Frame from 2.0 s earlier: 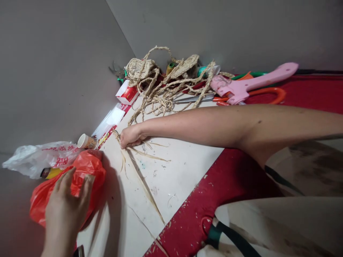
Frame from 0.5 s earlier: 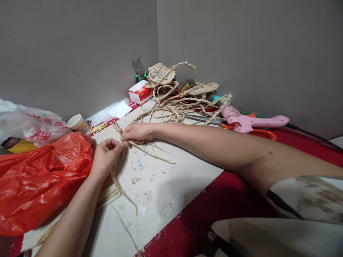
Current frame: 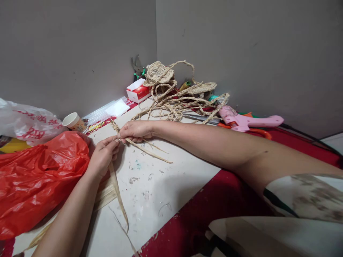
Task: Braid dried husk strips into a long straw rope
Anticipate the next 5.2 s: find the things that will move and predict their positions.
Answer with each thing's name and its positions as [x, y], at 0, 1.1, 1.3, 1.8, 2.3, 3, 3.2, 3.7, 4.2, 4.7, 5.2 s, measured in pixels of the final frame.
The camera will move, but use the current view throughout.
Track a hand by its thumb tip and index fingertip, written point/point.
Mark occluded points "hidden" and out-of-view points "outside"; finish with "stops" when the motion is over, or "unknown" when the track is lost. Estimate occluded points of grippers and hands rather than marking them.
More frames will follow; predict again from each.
narrow dried husk strip: [117, 191] [117, 182] [117, 181] [118, 183] [106, 187] [117, 187] [119, 180] [120, 179] [125, 180] [131, 184] hidden

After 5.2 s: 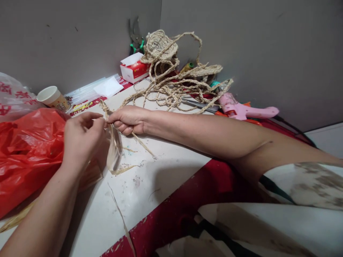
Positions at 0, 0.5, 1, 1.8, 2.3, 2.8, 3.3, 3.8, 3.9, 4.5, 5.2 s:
left hand: [103, 122]/[104, 119] [110, 126]/[110, 130] [111, 125]/[106, 133] [114, 127]/[105, 135] [111, 125]/[109, 130] [112, 131]/[111, 134] [126, 146]/[118, 150] [111, 126]/[112, 130] [110, 127]/[111, 132] [112, 127]/[109, 133] [112, 128]/[108, 133]
right hand: [107, 124]/[111, 122] [111, 127]/[114, 129] [115, 126]/[118, 130] [115, 141]/[121, 144] [103, 122]/[114, 130] [108, 126]/[115, 128] [109, 128]/[111, 129] [109, 128]/[111, 130] [110, 127]/[111, 131] [118, 127]/[121, 132] [114, 135]/[123, 142]

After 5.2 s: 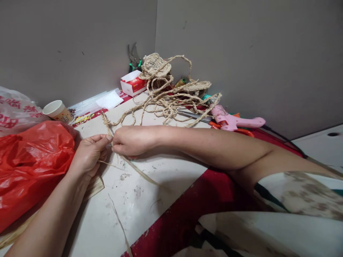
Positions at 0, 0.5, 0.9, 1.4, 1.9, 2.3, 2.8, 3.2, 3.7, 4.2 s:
braided straw rope: [108, 125] [108, 122] [110, 122] [111, 120] [111, 120] [110, 119] [110, 118] [110, 116] [111, 114] [112, 113]
wide dried husk leaf: [93, 188] [93, 188] [93, 188] [93, 188] [93, 188] [77, 194] [79, 213] [118, 204] [130, 197] [127, 196]
left hand: [114, 139]/[110, 143] [114, 137]/[110, 142] [116, 138]/[112, 142] [113, 136]/[111, 143] [75, 191]/[73, 185] [79, 186]/[74, 186] [78, 162]/[74, 163] [108, 161]/[103, 160] [114, 146]/[106, 144] [115, 140]/[108, 141]
right hand: [116, 146]/[124, 153] [106, 136]/[116, 141] [107, 137]/[119, 138] [110, 135]/[121, 130] [112, 132]/[123, 127] [111, 132]/[123, 127] [111, 133]/[122, 127] [106, 130]/[117, 129] [107, 129]/[112, 135] [107, 124]/[110, 133]

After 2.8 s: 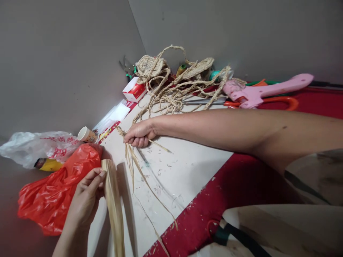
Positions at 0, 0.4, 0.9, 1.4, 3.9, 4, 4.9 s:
braided straw rope: [122, 133] [121, 131] [122, 129] [122, 128] [119, 134] [119, 136] [121, 142]
wide dried husk leaf: [114, 211] [140, 203] [150, 196] [148, 196] hidden [125, 220] [125, 220]
narrow dried husk strip: hidden hidden hidden hidden [152, 168] [154, 169] [155, 181]
left hand: [107, 173]/[105, 174] [127, 169]/[124, 169] [129, 156]/[124, 155] [128, 151]/[124, 152] unknown
right hand: [126, 144]/[133, 137] [122, 143]/[129, 139] [122, 142]/[127, 146] [121, 138]/[124, 145] [119, 142]/[127, 141] [119, 143]/[128, 142] [122, 152]/[131, 152]

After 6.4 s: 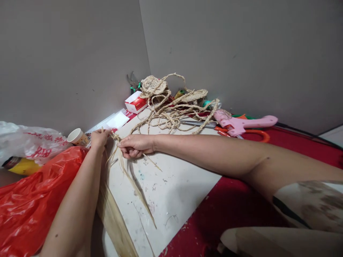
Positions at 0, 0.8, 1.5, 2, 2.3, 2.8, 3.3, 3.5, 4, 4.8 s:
braided straw rope: [116, 138] [118, 139] [117, 142] [117, 143] [117, 145] [119, 141] [121, 140] [121, 140] [120, 143] [120, 144]
narrow dried husk strip: [137, 190] [145, 190] [144, 193] [143, 193] [142, 195] [133, 195] hidden hidden hidden hidden
right hand: [118, 146]/[125, 149] [120, 151]/[126, 151] [120, 152]/[127, 155] [120, 155]/[128, 156] [118, 155]/[124, 160] [116, 155]/[121, 157] [119, 157]/[124, 156] [120, 158]/[122, 157] [125, 159]/[128, 161] [131, 156]/[134, 158]

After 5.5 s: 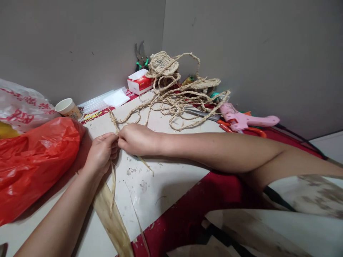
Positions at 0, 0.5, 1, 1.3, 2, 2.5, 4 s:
left hand: [121, 138]/[112, 146] [123, 139]/[115, 147] [123, 137]/[117, 144] [124, 137]/[119, 144] [124, 143]/[125, 145] [123, 139]/[122, 141] [124, 140]/[116, 149]
right hand: [122, 143]/[125, 146] [124, 155]/[128, 157] [115, 137]/[125, 143] [123, 141]/[128, 142] [121, 138]/[124, 143] [118, 141]/[122, 142] unknown

